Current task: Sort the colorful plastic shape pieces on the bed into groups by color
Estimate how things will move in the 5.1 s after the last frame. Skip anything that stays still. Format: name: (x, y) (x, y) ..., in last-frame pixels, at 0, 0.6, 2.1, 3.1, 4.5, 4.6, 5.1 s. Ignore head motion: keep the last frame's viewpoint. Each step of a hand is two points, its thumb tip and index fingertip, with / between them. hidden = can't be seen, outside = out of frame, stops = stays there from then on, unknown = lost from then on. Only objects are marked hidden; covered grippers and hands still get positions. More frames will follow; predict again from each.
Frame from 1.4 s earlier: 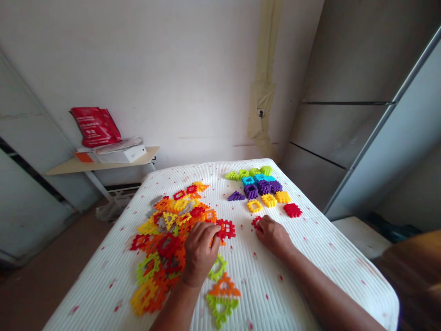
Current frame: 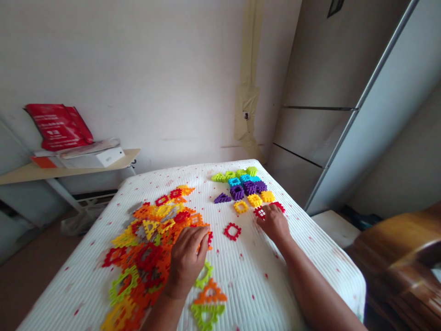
left hand: (205, 237)/(211, 229) (197, 236)/(203, 231) (55, 259)/(60, 256) (85, 286)/(82, 281) (106, 280)/(108, 268) (107, 278)/(109, 268) (117, 276)/(122, 264)
right hand: (261, 218)/(262, 212) (261, 218)/(262, 217) (241, 222)/(241, 225) stops

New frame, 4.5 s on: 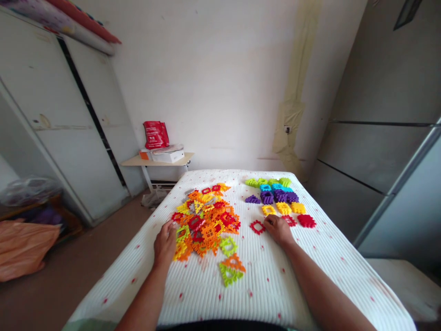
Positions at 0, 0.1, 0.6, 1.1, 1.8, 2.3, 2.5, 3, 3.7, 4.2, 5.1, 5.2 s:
yellow square window piece: hidden hidden hidden hidden hidden hidden (214, 203) (241, 219) (245, 220) (239, 223) (283, 206) (283, 206)
left hand: (173, 227)/(174, 222) (174, 227)/(174, 222) (179, 227)/(181, 223) (175, 226)/(178, 223) (181, 209)/(178, 213) unknown
right hand: (266, 222)/(266, 226) (267, 222)/(266, 227) (265, 222)/(266, 227) (265, 223)/(265, 227) (265, 223)/(265, 227) (266, 222)/(265, 226) (266, 223)/(265, 226) (252, 224)/(253, 217) (246, 230)/(249, 215) (244, 232)/(242, 220) (283, 208)/(286, 209) (283, 208)/(286, 210)

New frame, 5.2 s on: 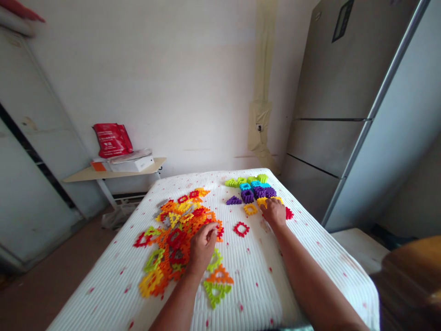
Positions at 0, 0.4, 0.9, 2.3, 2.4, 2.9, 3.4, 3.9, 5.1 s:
solid yellow square piece: hidden hidden hidden (194, 199) (193, 202) (201, 229) (201, 235) (203, 234) (249, 227)
left hand: (215, 231)/(218, 226) (214, 231)/(218, 225) (199, 196)/(202, 191) (190, 206)/(198, 200) (188, 210)/(197, 203) (198, 238)/(205, 218) (177, 225)/(179, 214) (179, 224)/(183, 217) (177, 225)/(181, 219)
right hand: (263, 205)/(266, 205) (262, 204)/(264, 203) (251, 203)/(250, 200) (248, 209)/(244, 208) (246, 210)/(243, 209) (238, 220)/(236, 223) (220, 234)/(217, 229) (202, 244)/(204, 227) (247, 233)/(254, 228)

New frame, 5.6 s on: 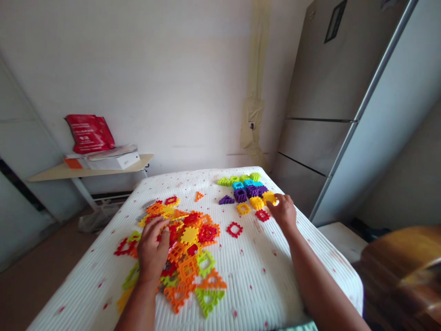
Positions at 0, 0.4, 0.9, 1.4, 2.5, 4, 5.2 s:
solid yellow square piece: (189, 235) (189, 235) (189, 235) (191, 235) (186, 230) (192, 232) (269, 196)
left hand: (166, 229)/(169, 222) (166, 229)/(169, 222) (167, 229)/(171, 223) (193, 240)/(195, 226) (180, 228)/(186, 221) (189, 231)/(184, 234) (183, 230)/(180, 224)
right hand: (269, 202)/(273, 197) (270, 200)/(275, 196) (268, 201)/(274, 199) (263, 196)/(266, 195) (208, 234)/(207, 233) (196, 245)/(196, 226) (269, 199)/(273, 197)

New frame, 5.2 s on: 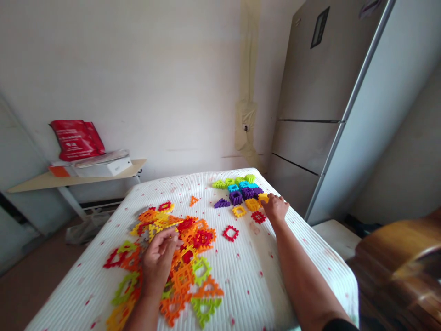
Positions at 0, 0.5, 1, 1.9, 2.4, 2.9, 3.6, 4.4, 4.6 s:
left hand: (177, 237)/(174, 231) (177, 236)/(174, 231) (151, 230)/(152, 225) (175, 211)/(171, 205) (174, 213)/(177, 211) (159, 233)/(173, 213) (165, 233)/(173, 216) stops
right hand: (264, 200)/(268, 198) (264, 202)/(268, 201) (256, 197)/(256, 194) (239, 204)/(236, 202) stops

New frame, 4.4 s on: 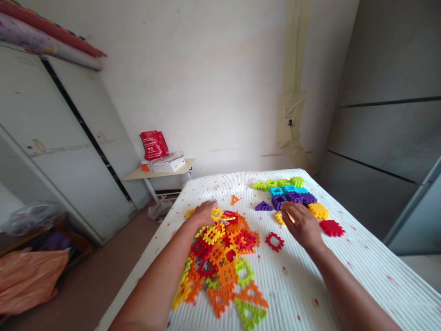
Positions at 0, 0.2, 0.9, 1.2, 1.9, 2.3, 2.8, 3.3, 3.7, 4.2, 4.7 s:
solid yellow square piece: hidden hidden (213, 215) (218, 221) (223, 228) (225, 231) (226, 232) (218, 224) stops
yellow square frame piece: (217, 214) (219, 217) (224, 228) (233, 233) (237, 236) (240, 236) (242, 232) (247, 229) (254, 230) (259, 240) (282, 216)
left hand: (211, 224)/(217, 211) (211, 225)/(217, 210) (216, 224)/(213, 206) (222, 228)/(217, 210) (220, 232)/(218, 221) (218, 231)/(216, 220) (220, 234)/(220, 228) (214, 230)/(210, 226) stops
right hand: (284, 213)/(280, 211) (284, 213)/(280, 211) (272, 219)/(267, 219) (247, 233)/(243, 226) (245, 238)/(241, 229) (249, 238)/(243, 230) (249, 237)/(244, 229) (255, 229)/(250, 222) (260, 233)/(251, 226) (260, 250)/(259, 235) (278, 219)/(281, 212)

